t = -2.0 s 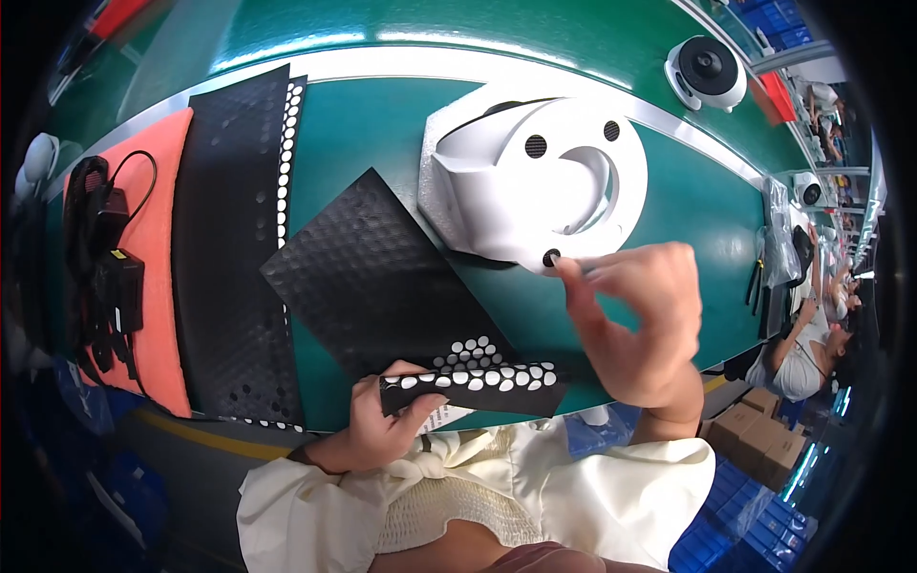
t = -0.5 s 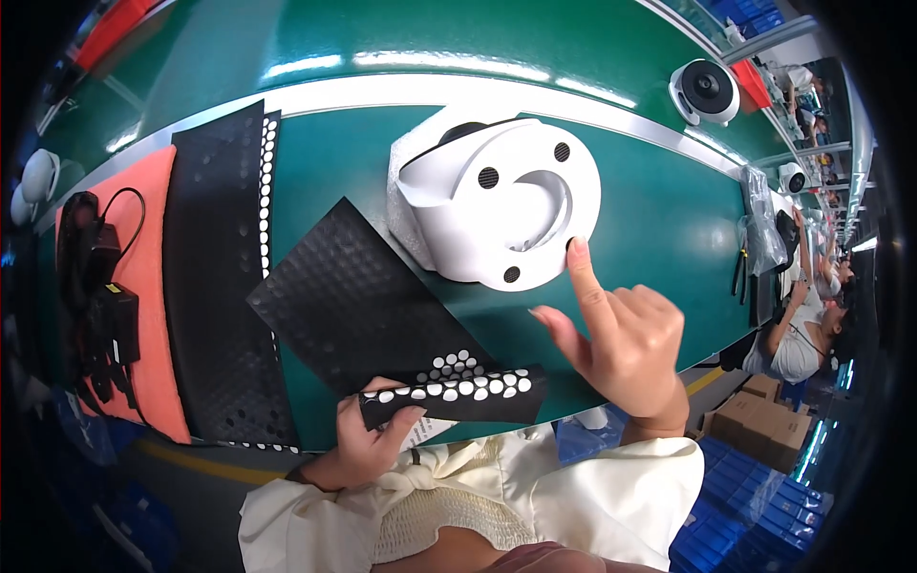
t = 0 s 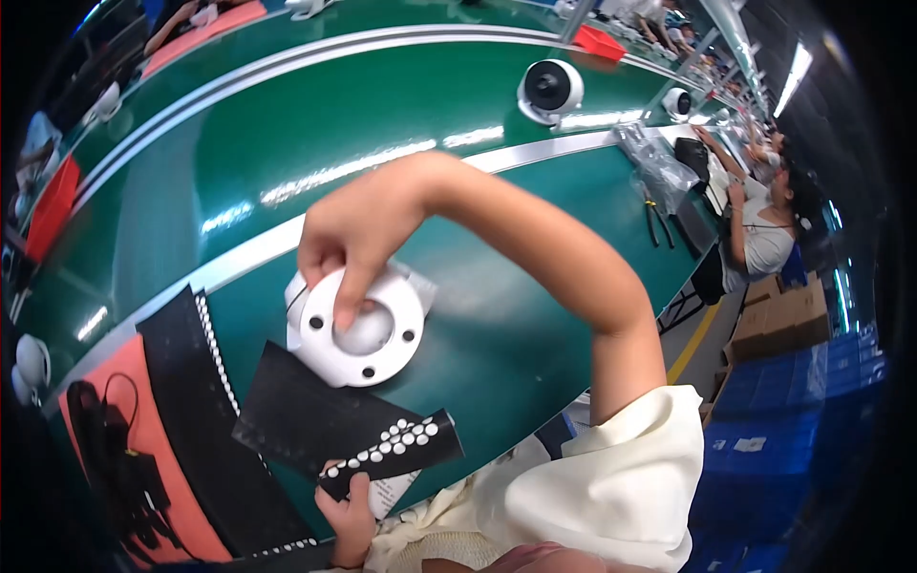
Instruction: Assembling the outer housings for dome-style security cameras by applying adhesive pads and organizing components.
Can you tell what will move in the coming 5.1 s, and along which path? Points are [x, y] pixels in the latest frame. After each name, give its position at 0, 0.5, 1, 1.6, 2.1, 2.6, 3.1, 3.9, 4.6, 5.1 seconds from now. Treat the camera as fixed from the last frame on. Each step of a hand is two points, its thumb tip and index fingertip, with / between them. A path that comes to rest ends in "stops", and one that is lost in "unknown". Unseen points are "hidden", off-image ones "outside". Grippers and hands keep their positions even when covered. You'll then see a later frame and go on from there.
white dome camera housing: [355, 324] [324, 115] [392, 110] [455, 93] stops
black adhesive pad sheet: [337, 423] [335, 418] [332, 420] [317, 430] [324, 419] [335, 422] [337, 438] [331, 436] [327, 428] [324, 427]
left hand: [362, 474]/[349, 464] [359, 465]/[351, 458] [370, 463]/[363, 458] [386, 461]/[375, 451] [406, 446]/[380, 428] [410, 474]/[389, 461] [396, 483]/[383, 469] [396, 481]/[365, 459] [393, 480]/[349, 463] [387, 478]/[345, 458]
right hand: [352, 328]/[354, 297] [357, 168]/[346, 162] [390, 163]/[402, 148] [367, 439]/[380, 415] [369, 432]/[379, 416] [359, 444]/[370, 424] [349, 446]/[359, 428] [345, 444]/[356, 424] stops

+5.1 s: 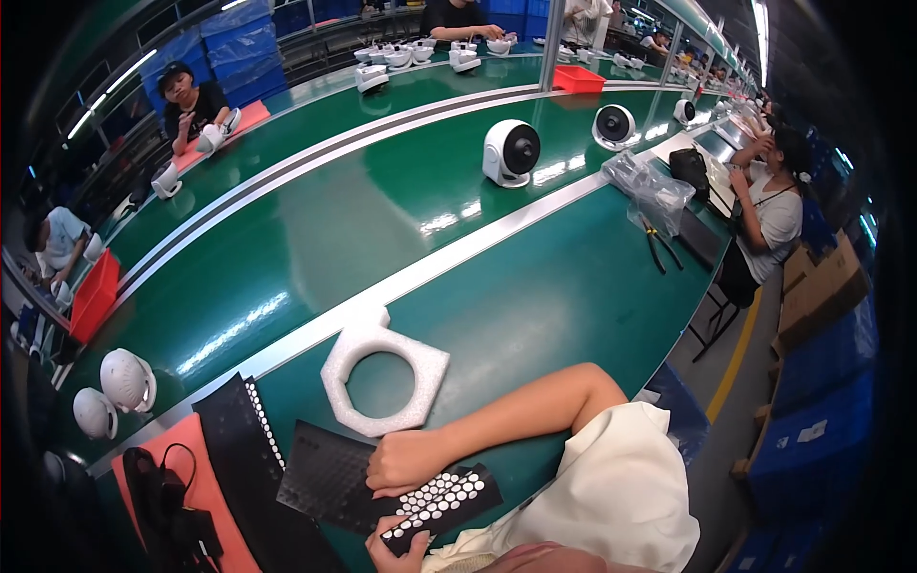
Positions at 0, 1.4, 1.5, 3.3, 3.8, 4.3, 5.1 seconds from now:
left hand: [427, 530]/[388, 515] [431, 530]/[403, 515] [431, 529]/[409, 515] stops

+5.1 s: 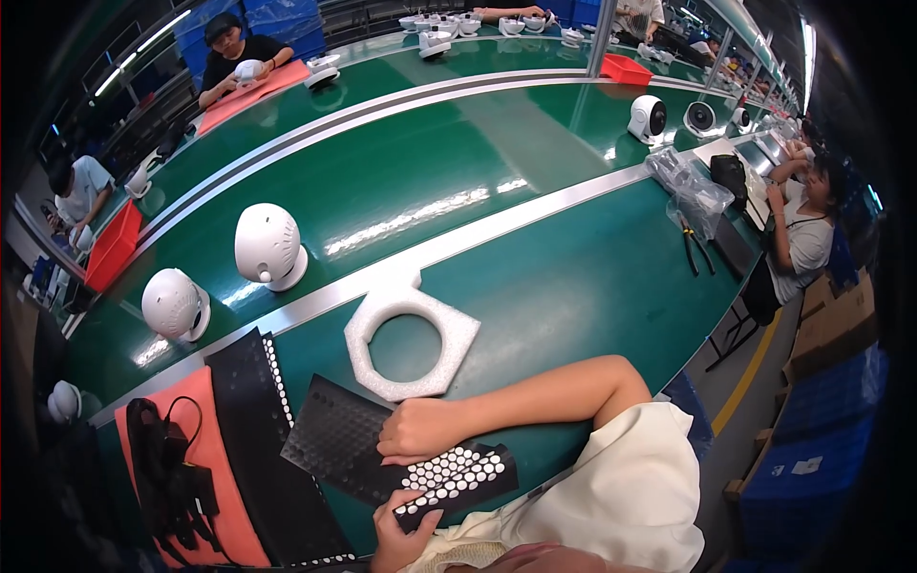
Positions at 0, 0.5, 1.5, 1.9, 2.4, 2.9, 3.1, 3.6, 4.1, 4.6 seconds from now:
white dome camera housing: [269, 246] [269, 246] [333, 291] [378, 352] [397, 340] stops
black adhesive pad sheet: [375, 451] [383, 452] [379, 459] [360, 459] [359, 457] [353, 454] [348, 457] [337, 456] [343, 454] [354, 447]
left hand: [440, 510]/[424, 497] [453, 511]/[431, 496] [463, 495]/[440, 480] [421, 496]/[414, 496] [428, 502]/[409, 499] [415, 500]/[401, 507] [404, 498]/[395, 499] [393, 502]/[364, 483] [391, 498]/[378, 500] [382, 509]/[377, 513]

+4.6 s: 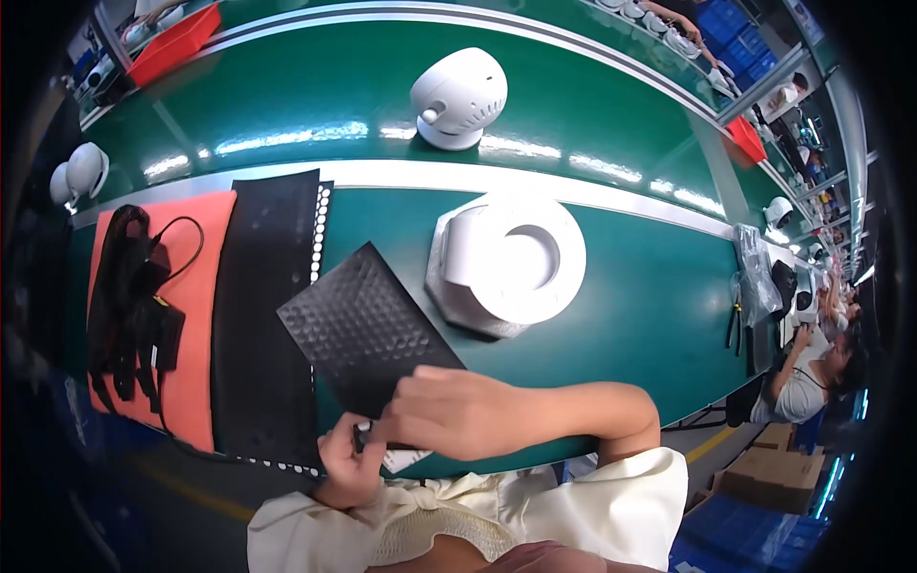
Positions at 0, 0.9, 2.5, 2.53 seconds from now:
black adhesive pad sheet: [380, 348] [391, 357] stops
left hand: [383, 429]/[373, 432] [398, 439]/[390, 437] stops
right hand: [415, 436]/[389, 427] [524, 207]/[505, 175] [572, 217]/[579, 214] [571, 218]/[580, 215]

